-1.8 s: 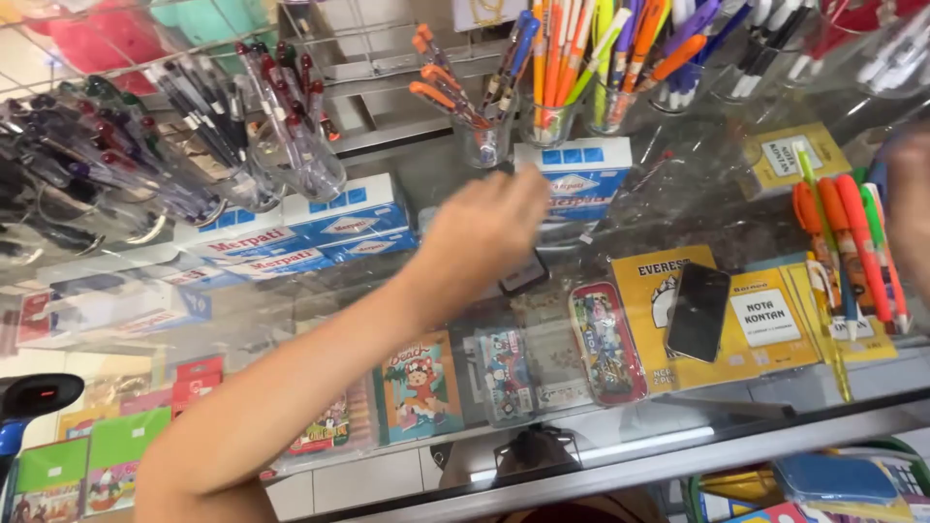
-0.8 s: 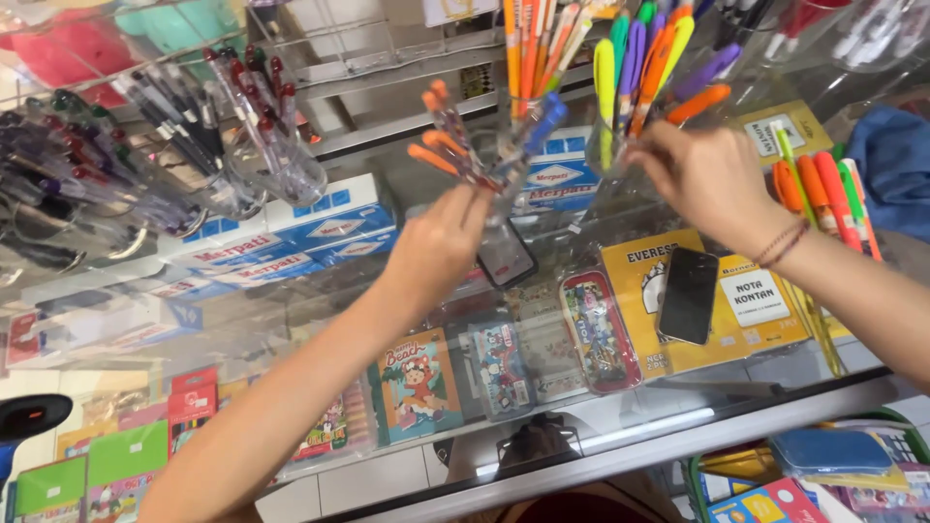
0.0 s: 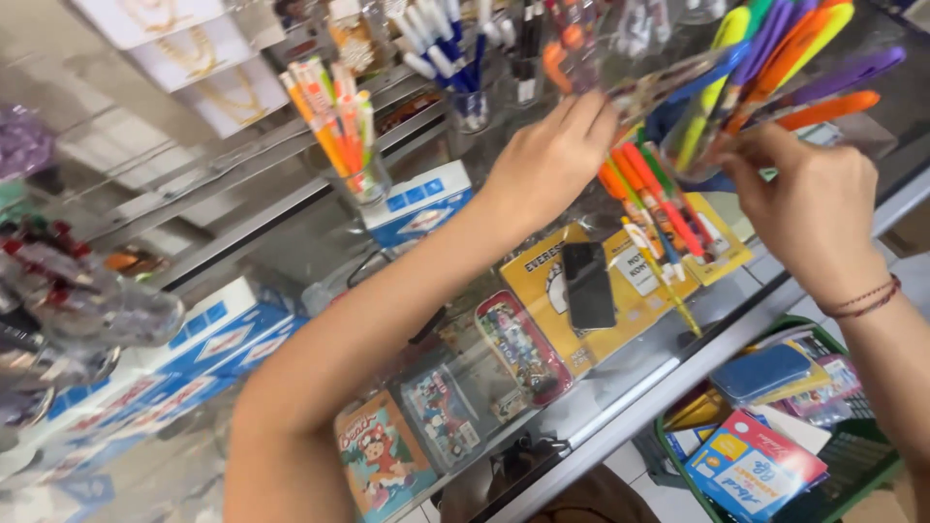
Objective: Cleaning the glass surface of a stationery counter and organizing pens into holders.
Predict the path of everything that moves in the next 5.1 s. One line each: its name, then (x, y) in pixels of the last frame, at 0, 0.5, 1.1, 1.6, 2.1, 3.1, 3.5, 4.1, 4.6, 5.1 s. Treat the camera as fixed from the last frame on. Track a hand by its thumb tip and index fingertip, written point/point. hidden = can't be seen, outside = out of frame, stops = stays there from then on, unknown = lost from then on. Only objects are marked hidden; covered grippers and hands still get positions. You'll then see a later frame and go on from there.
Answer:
clear cup of orange- and blue-capped pens: (610, 84) (804, 19) (790, 23) (728, 77) stops
clear cup of yellow, purple, orange and green pens: (734, 99) (902, 55) (892, 46) (812, 122) (812, 122) (812, 122) (812, 122) (812, 122) (812, 122) hidden
clear cup of white-capped orange and lime pens: (344, 142) (344, 142) (344, 142) (365, 139) (411, 211) (801, 199) (863, 147) (883, 146) hidden hidden
blue cloth: (696, 148) (696, 148) (696, 148) (696, 148) (696, 148) (696, 148) (696, 148) (694, 136) (631, 166) (363, 418)
left hand: (591, 143)/(607, 100) (787, 61)/(792, 60) (759, 84)/(756, 79) (352, 206)/(347, 173) (363, 284)/(360, 252) (442, 345)/(449, 301) (417, 332)/(416, 285) (738, 163)/(756, 120) (664, 181)/(638, 83) (314, 464)/(282, 396)
right hand: (709, 168)/(725, 162) (845, 109)/(859, 108) (823, 103)/(850, 90) (663, 162)/(682, 151) (406, 280)/(388, 226) (795, 255)/(790, 257) (859, 174)/(862, 185) (873, 203)/(906, 182) (630, 188)/(676, 100) (415, 399)/(383, 333)

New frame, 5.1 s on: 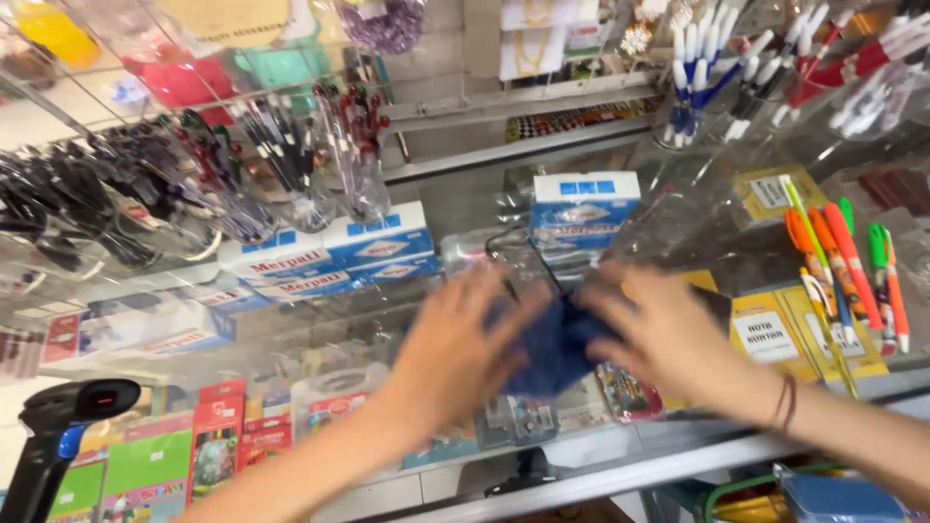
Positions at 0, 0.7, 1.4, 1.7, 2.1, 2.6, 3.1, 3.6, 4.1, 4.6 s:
blue cloth: (552, 344) (506, 172) (541, 232) (586, 399) (588, 208) (579, 150) (667, 374) (574, 464) (487, 232) (481, 161)
left hand: (520, 356)/(520, 290) (530, 186)/(495, 146) (513, 287)/(532, 250) (543, 472)/(572, 432) (613, 254)/(596, 201) (593, 168)/(590, 136) (665, 467)/(687, 419) outside/(571, 500) (506, 264)/(485, 221) (480, 178)/(472, 145)
right hand: (599, 350)/(598, 282) (530, 190)/(515, 146) (574, 273)/(548, 241) (625, 468)/(589, 414) (624, 229)/(603, 192) (619, 165)/(610, 131) (740, 443)/(697, 396) outside/(591, 501) (511, 245)/(492, 209) (513, 170)/(490, 142)

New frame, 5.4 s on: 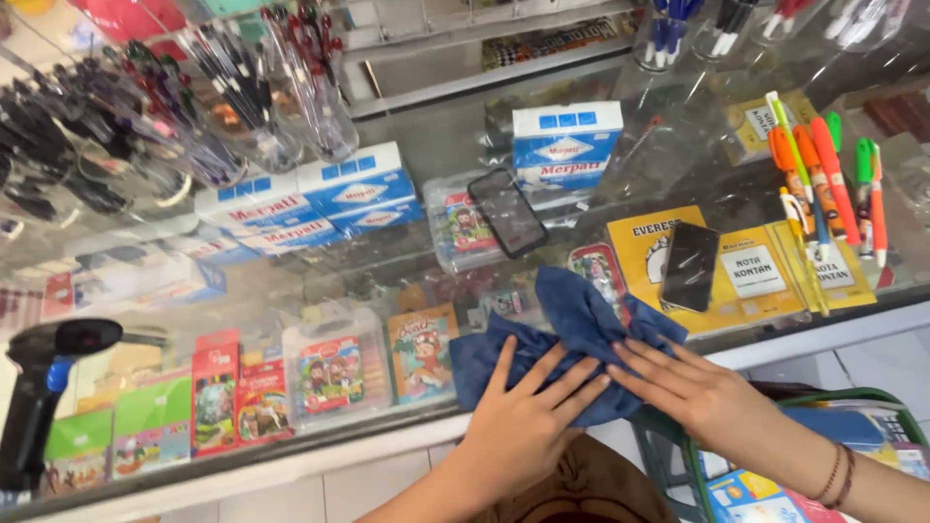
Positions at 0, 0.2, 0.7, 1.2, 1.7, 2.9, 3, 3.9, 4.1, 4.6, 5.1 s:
blue cloth: (570, 346) (633, 357) (655, 349) (466, 404) (273, 433) (191, 376) (182, 370) stops
red checked cloth: hidden hidden hidden outside outside outside (85, 430) (577, 294) (573, 307) (557, 273) (524, 246)
left hand: (576, 436)/(603, 380) (647, 436)/(679, 387) (593, 436)/(620, 402) (355, 476)/(375, 458) outside/(189, 513) outside outside/(7, 422) (427, 306)/(432, 240) (450, 290)/(443, 255) (424, 300)/(419, 224) (463, 268)/(456, 174)
right hand: (678, 408)/(607, 368) (748, 421)/(696, 381) (668, 396)/(662, 386) (468, 446)/(453, 436) outside/(222, 492) (115, 519)/(93, 370) (160, 516)/(137, 331) (663, 264)/(643, 202) (577, 317)/(554, 261) (659, 171)/(585, 148) (608, 271)/(574, 202)

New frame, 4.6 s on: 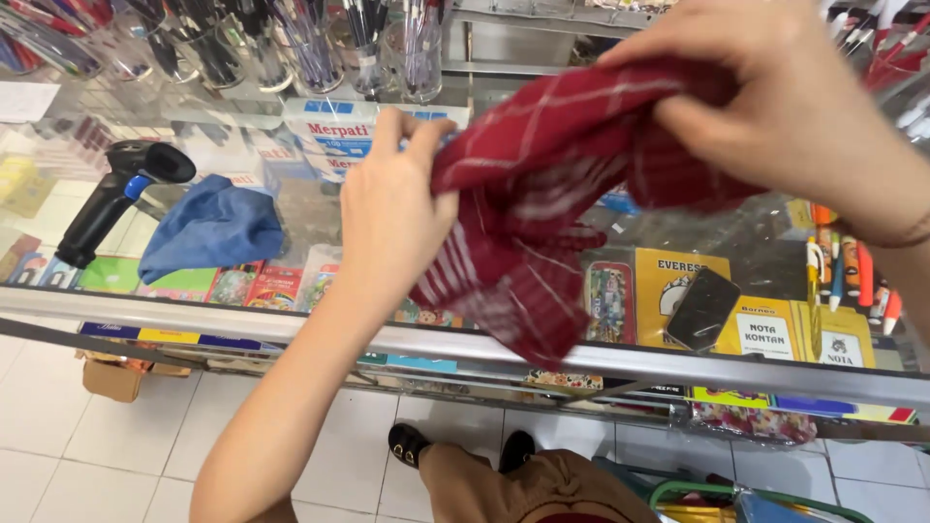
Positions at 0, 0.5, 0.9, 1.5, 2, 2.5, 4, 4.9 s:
red checked cloth: (559, 189) (540, 170) (580, 258) (622, 207) (618, 97) (624, 136) (528, 103) (621, 321)
left hand: (447, 192)/(464, 123) (487, 158)/(505, 87) (467, 261)/(486, 218) (586, 253)/(602, 206) (600, 108)/(614, 69) (579, 151)/(596, 118) (498, 114)/(499, 75) (580, 357)/(585, 303)
right hand: (661, 112)/(608, 75) (605, 229)/(592, 148) (637, 296)/(606, 242) (633, 257)/(613, 202) (619, 115)/(619, 77) (621, 165)/(617, 123) (522, 126)/(524, 85) (613, 394)/(599, 333)

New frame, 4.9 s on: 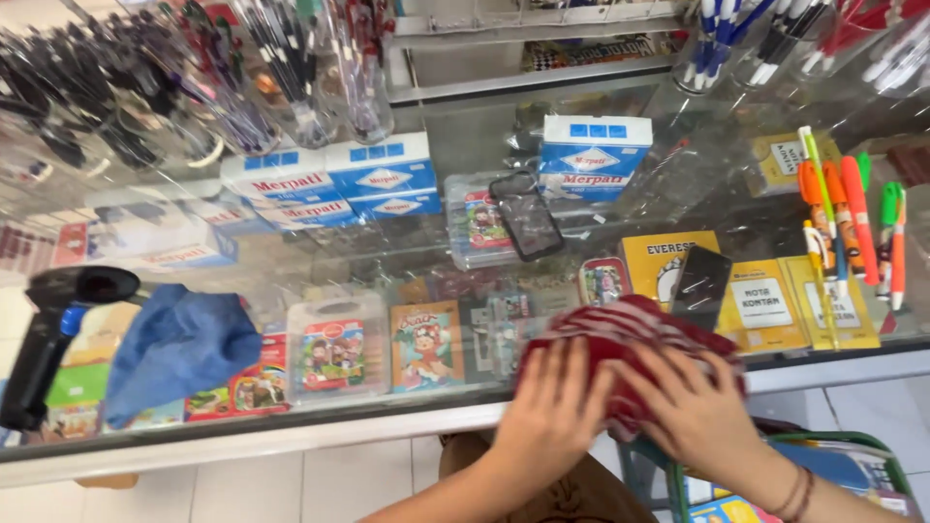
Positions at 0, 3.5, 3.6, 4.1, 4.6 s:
clear cup of white-capped orange and lime pens: hidden outside (834, 320) (755, 315) (682, 362)
blue cloth: (182, 349) hidden (622, 336) (692, 436) (552, 336)
right hand: (636, 428)/(611, 371) (925, 338)/outside (846, 399)/(842, 256) (832, 409)/(693, 295) (585, 436)/(608, 365)

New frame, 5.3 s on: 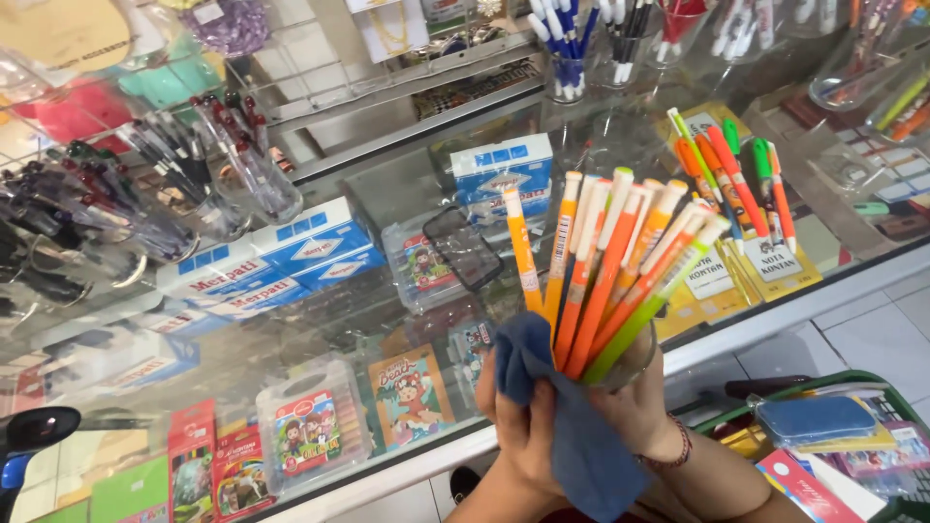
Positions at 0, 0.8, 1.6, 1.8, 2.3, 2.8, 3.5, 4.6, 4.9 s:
clear cup of white-capped orange and lime pens: (593, 305) (603, 297) (641, 305) (661, 284) (568, 278) (538, 311) (336, 384) (326, 436) (378, 406)
blue cloth: (570, 421) (584, 407) (596, 376) (558, 331) (539, 363) (465, 334) (246, 409) (225, 412) (225, 412)
red checked cloth: hidden hidden hidden hidden outside outside outside (210, 522) (378, 521)
left hand: (555, 389)/(526, 351) (621, 419)/(533, 342) (582, 405)/(506, 315) (565, 386)/(522, 281) (519, 384)/(500, 305) (457, 373)/(468, 322) (245, 434)/(226, 441) outside/(124, 496) (396, 497)/(337, 516)
right hand: (573, 381)/(588, 309) (602, 368)/(613, 268) (631, 317)/(610, 259) (653, 348)/(604, 269) (609, 369)/(602, 261) (517, 392)/(525, 290) (315, 451)/(344, 346) outside/(332, 429) (388, 514)/(376, 411)

